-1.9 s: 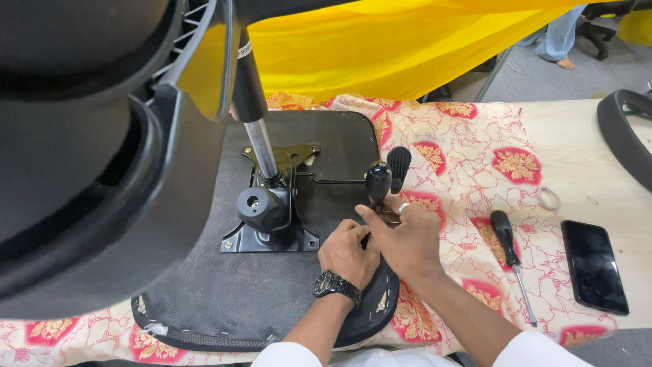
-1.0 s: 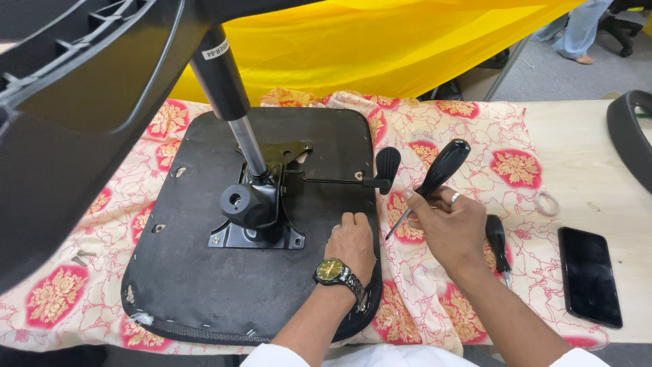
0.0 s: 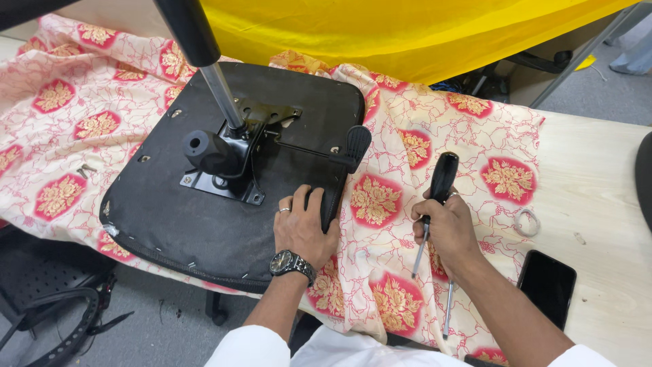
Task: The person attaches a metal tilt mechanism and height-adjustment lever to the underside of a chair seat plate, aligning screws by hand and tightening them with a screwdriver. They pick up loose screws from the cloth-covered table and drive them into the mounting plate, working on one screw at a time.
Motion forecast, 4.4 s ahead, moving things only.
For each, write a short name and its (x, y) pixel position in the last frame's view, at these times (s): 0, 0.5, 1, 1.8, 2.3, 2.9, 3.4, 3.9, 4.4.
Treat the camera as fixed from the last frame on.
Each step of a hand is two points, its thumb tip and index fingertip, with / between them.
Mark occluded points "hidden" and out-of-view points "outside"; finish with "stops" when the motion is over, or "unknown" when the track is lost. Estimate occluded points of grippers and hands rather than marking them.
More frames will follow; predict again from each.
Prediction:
large black-handled screwdriver: (436, 204) (440, 213) (409, 196) (367, 206) (379, 199) (390, 198) (396, 185) (393, 186) (394, 192)
left hand: (334, 223)/(320, 188) (336, 224)/(319, 192) (330, 222)/(313, 192) (337, 202)/(317, 152) (334, 195)/(325, 147) (343, 177)/(328, 141) (338, 185)/(324, 146) (341, 185)/(327, 149) (341, 179)/(328, 144)
right hand: (418, 204)/(425, 203) (417, 203)/(428, 213) (397, 185)/(402, 188) (349, 192)/(356, 198) (360, 191)/(366, 195) (371, 191)/(375, 193) (382, 168)/(385, 176) (379, 171)/(383, 178) (379, 177)/(383, 183)

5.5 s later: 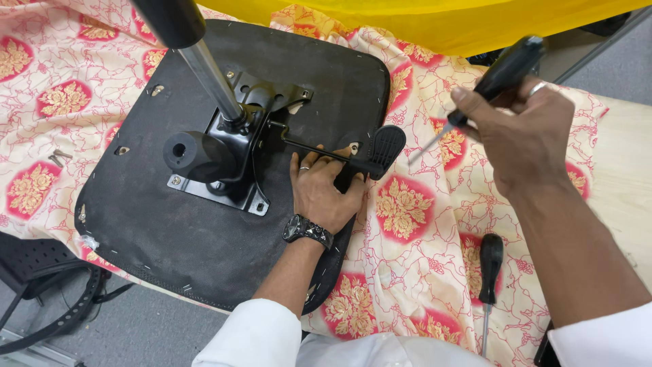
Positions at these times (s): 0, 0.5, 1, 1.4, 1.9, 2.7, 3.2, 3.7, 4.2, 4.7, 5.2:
large black-handled screwdriver: (477, 100) (392, 97) (386, 98) (384, 99) (564, 110) (319, 286) (301, 299) (206, 249) (126, 206) (113, 218) (125, 196)
left hand: (358, 178)/(348, 161) (352, 176)/(345, 169) (352, 175)/(345, 173) (352, 174)/(346, 169) (361, 205)/(349, 158) (304, 296)/(291, 227) (261, 265)/(276, 248) (204, 229)/(225, 227) (107, 205)/(140, 197) (47, 149)/(62, 159) (37, 162)/(41, 157)
right hand: (460, 88)/(472, 86) (373, 101)/(400, 90) (366, 106)/(391, 90) (367, 110)/(390, 90) (554, 74)/(589, 75) (281, 270)/(298, 260) (264, 282)/(285, 274) (186, 260)/(212, 224) (117, 217)/(115, 211) (89, 209)/(102, 220) (104, 185)/(114, 199)

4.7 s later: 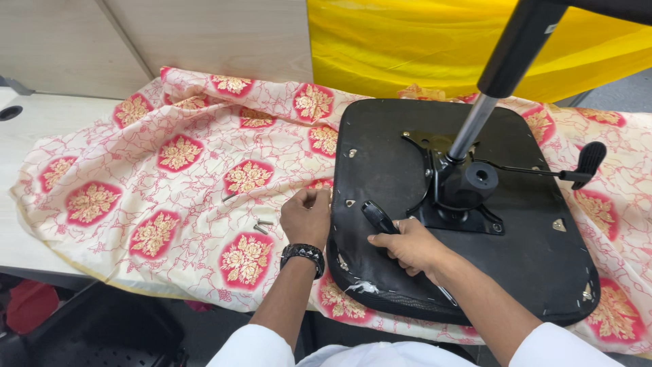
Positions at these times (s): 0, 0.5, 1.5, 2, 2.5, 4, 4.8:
large black-handled screwdriver: (401, 243) (396, 224) stops
metal screw: (260, 229) hidden hidden (262, 197) (291, 157) hidden (284, 191)
left hand: (324, 189)/(323, 199) (265, 209)/(263, 205) (277, 209)/(265, 210) (274, 190)/(269, 186) (299, 158)/(287, 146) (295, 201)/(297, 191) (276, 199)/(270, 194)
right hand: (371, 238)/(385, 247) (368, 217)/(379, 229) stops

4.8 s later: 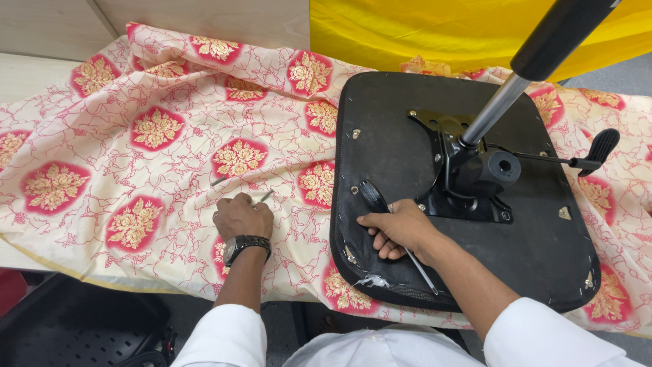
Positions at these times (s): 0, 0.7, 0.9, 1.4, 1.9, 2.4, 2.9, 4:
metal screw: hidden (270, 190) (263, 172) (268, 168) (267, 171) (265, 203) stops
dark metal screw: (218, 181) (218, 181) (218, 181) (218, 181) (218, 181) (218, 181) hidden (229, 168)
left hand: (257, 206)/(249, 201) (267, 182)/(266, 188) (257, 169)/(257, 172) (262, 164)/(261, 169) (260, 168)/(261, 173) (241, 190)/(236, 191) (229, 168)/(224, 166) (233, 168)/(227, 162)

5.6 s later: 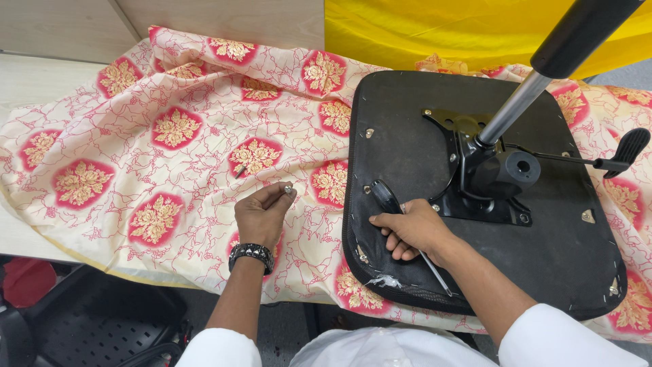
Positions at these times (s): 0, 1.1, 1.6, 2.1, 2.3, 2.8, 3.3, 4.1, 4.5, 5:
large black-handled screwdriver: (405, 227) (424, 224) (541, 248) outside outside outside outside outside outside outside
metal screw: (288, 190) (365, 192) (484, 217) (651, 252) outside outside (645, 240) (587, 219) (561, 209) (575, 209)
left hand: (292, 195)/(288, 186) (367, 204)/(362, 187) (493, 218)/(489, 209) outside/(651, 245) outside outside outside/(646, 233) (596, 215)/(588, 205) (571, 221)/(556, 208) (579, 209)/(568, 206)
right hand: (375, 220)/(389, 235) (397, 206)/(401, 224) (524, 219)/(512, 235) outside outside outside outside outside outside outside

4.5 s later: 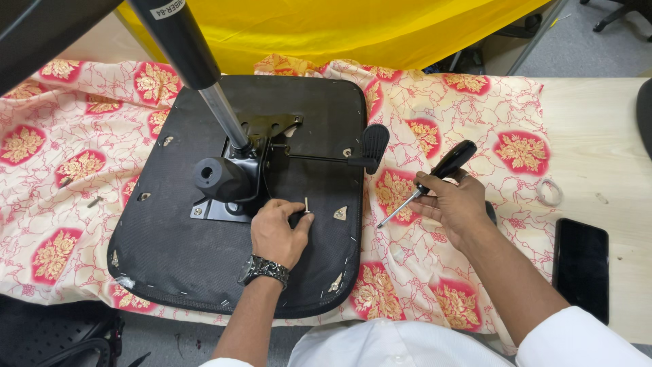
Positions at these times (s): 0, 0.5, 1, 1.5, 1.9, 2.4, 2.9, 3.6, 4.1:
large black-handled screwdriver: (430, 181) (442, 165) (447, 142) (445, 133) (436, 69) (417, 81) (408, 81) (414, 80) (414, 87)
metal screw: (307, 205) (317, 204) (345, 147) (352, 148) (356, 149) (363, 152) (355, 142) (343, 127) (348, 143)
left hand: (309, 216)/(301, 204) (314, 204)/(309, 201) (342, 144)/(344, 132) (350, 150)/(352, 135) (352, 154)/(354, 144) (359, 155)/(356, 149) (353, 157)/(355, 154) (339, 132)/(350, 120) (348, 146)/(347, 137)
right hand: (422, 175)/(431, 171) (433, 161)/(440, 160) (439, 139)/(445, 139) (436, 126)/(443, 128) (421, 69)/(435, 58) (401, 81)/(414, 72) (391, 81)/(404, 71) (397, 80)/(411, 70) (399, 84)/(413, 78)

